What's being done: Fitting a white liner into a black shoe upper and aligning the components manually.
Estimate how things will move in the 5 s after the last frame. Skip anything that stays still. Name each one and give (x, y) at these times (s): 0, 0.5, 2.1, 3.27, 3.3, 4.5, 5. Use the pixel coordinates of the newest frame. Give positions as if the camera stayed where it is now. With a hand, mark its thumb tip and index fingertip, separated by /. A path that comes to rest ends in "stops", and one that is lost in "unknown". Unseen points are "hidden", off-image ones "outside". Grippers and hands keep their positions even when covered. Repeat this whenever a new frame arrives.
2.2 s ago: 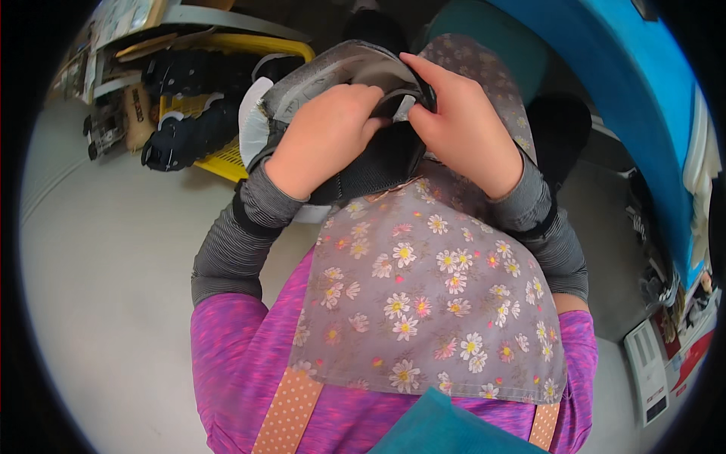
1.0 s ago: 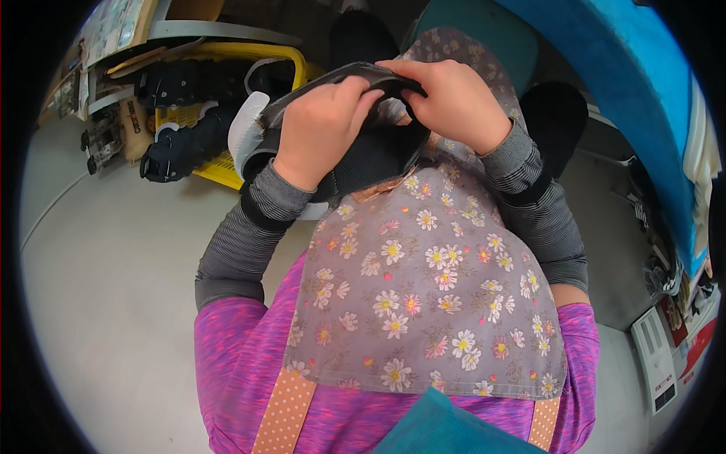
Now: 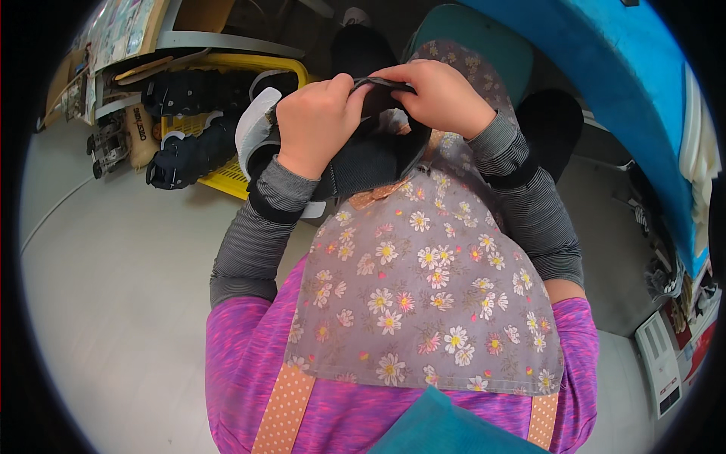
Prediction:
black shoe upper with white trim: (361, 148) (354, 140) (345, 131) (310, 10) outside outside (366, 7)
left hand: (367, 85)/(345, 93) (357, 94)/(340, 92) (339, 80)/(315, 73) unknown
right hand: (393, 90)/(375, 74) (389, 77)/(379, 63) (359, 79)/(357, 61) outside outside outside unknown

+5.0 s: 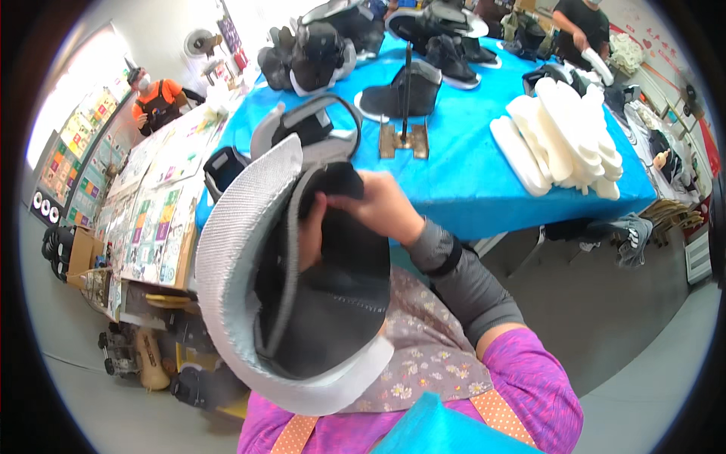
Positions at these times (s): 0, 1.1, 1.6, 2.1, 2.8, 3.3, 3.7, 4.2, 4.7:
black shoe upper with white trim: (301, 272) (267, 308) (275, 336) (341, 245) (339, 302) (341, 277) (400, 286) (398, 301) (400, 295)
left hand: (311, 190)/(307, 174) (235, 193)/(256, 170) (196, 216)/(214, 179) (320, 225)/(330, 190) (334, 236)/(328, 206) (329, 249)/(327, 223) (352, 267)/(344, 246) (348, 293)/(340, 285) (350, 288)/(350, 274)
right hand: (330, 196)/(334, 179) (296, 213)/(315, 201) (305, 243)/(327, 233) (319, 177)/(323, 159) (320, 217)/(338, 195) (332, 220)/(351, 203) (378, 288)/(368, 251) (371, 275)/(360, 249) (360, 279)/(357, 269)

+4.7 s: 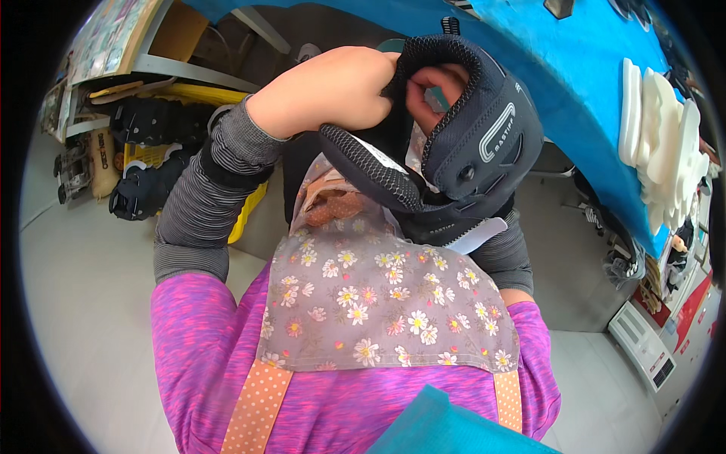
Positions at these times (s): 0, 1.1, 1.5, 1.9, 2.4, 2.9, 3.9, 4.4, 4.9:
black shoe upper with white trim: (454, 148) (458, 138) (471, 140) (459, 138) (470, 145) (473, 145) (517, 170) (528, 160) (523, 154)
left hand: (381, 98)/(390, 78) (389, 91)/(412, 49) (394, 84)/(430, 44) (389, 78)/(420, 63) (395, 88)/(432, 48) (434, 87)/(424, 64) (461, 149)/(400, 134) (460, 154)/(432, 131) (461, 130)/(448, 119)
right hand: (410, 93)/(416, 78) (420, 58)/(423, 47) (442, 60)/(453, 56) (431, 46)/(436, 42) (441, 55)/(454, 53) (513, 56)/(541, 39) (516, 39)/(479, 37) (501, 39)/(475, 44) (453, 70)/(437, 62)

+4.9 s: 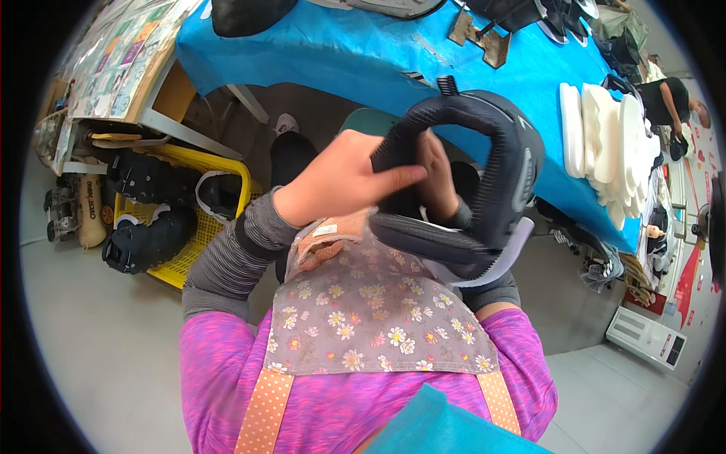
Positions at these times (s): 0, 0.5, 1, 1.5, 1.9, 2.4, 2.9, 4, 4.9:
black shoe upper with white trim: (471, 187) (489, 186) (501, 167) (508, 142) (448, 144) (403, 255) (392, 256) (378, 208) (363, 234)
left hand: (419, 177)/(410, 171) (434, 190)/(386, 184) (449, 193)/(421, 191) (427, 100)/(394, 136) (380, 232)/(397, 176) (428, 224)/(401, 211) (383, 253)/(353, 226) (364, 228)/(352, 208) (339, 215)/(345, 202)
right hand: (410, 133)/(398, 128) (442, 109)/(441, 96) (423, 130)/(398, 120) (412, 132)/(393, 121) (384, 173)/(366, 159) (411, 243)/(425, 184) (411, 268)/(436, 247) (388, 245)/(411, 238) (385, 250)/(388, 240)

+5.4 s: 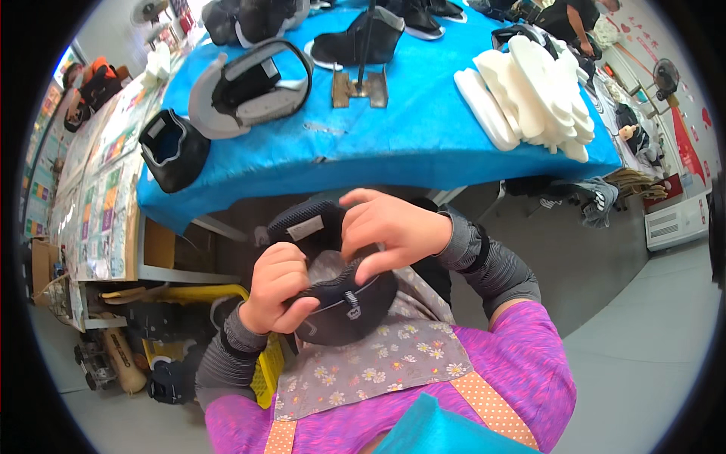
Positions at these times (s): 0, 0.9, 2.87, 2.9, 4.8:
black shoe upper with white trim: (338, 284) (338, 242) (401, 145) (398, 131) (245, 304)
left hand: (322, 300)/(307, 285) (293, 181)/(303, 206) (390, 208)/(379, 163) (395, 198)/(375, 151) (253, 328)/(261, 317)
right hand: (354, 288)/(357, 263) (326, 234)/(349, 212) (358, 231)/(397, 190) (369, 214)/(400, 179) (261, 319)/(263, 316)

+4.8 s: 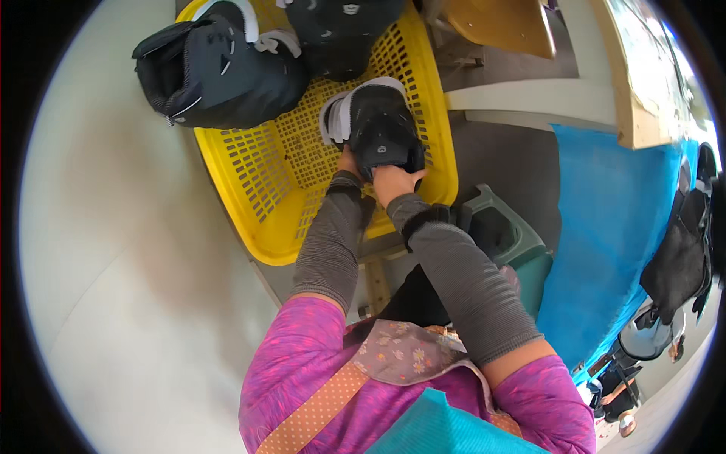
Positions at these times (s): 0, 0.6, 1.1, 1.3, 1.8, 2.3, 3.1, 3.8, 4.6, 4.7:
black shoe upper with white trim: (380, 127) (394, 153) stops
left hand: (342, 139)/(358, 143) (487, 313)/(497, 298) (521, 367)/(541, 371) (536, 368)/(547, 372) (592, 335)/(598, 326) outside outside unknown
right hand: (374, 174)/(376, 171) (527, 215)/(524, 206) (583, 290)/(579, 280) (575, 288)/(573, 278) (500, 373)/(502, 348) outside outside (357, 379)/(359, 375) (542, 409)/(549, 400) (567, 424)/(589, 408)

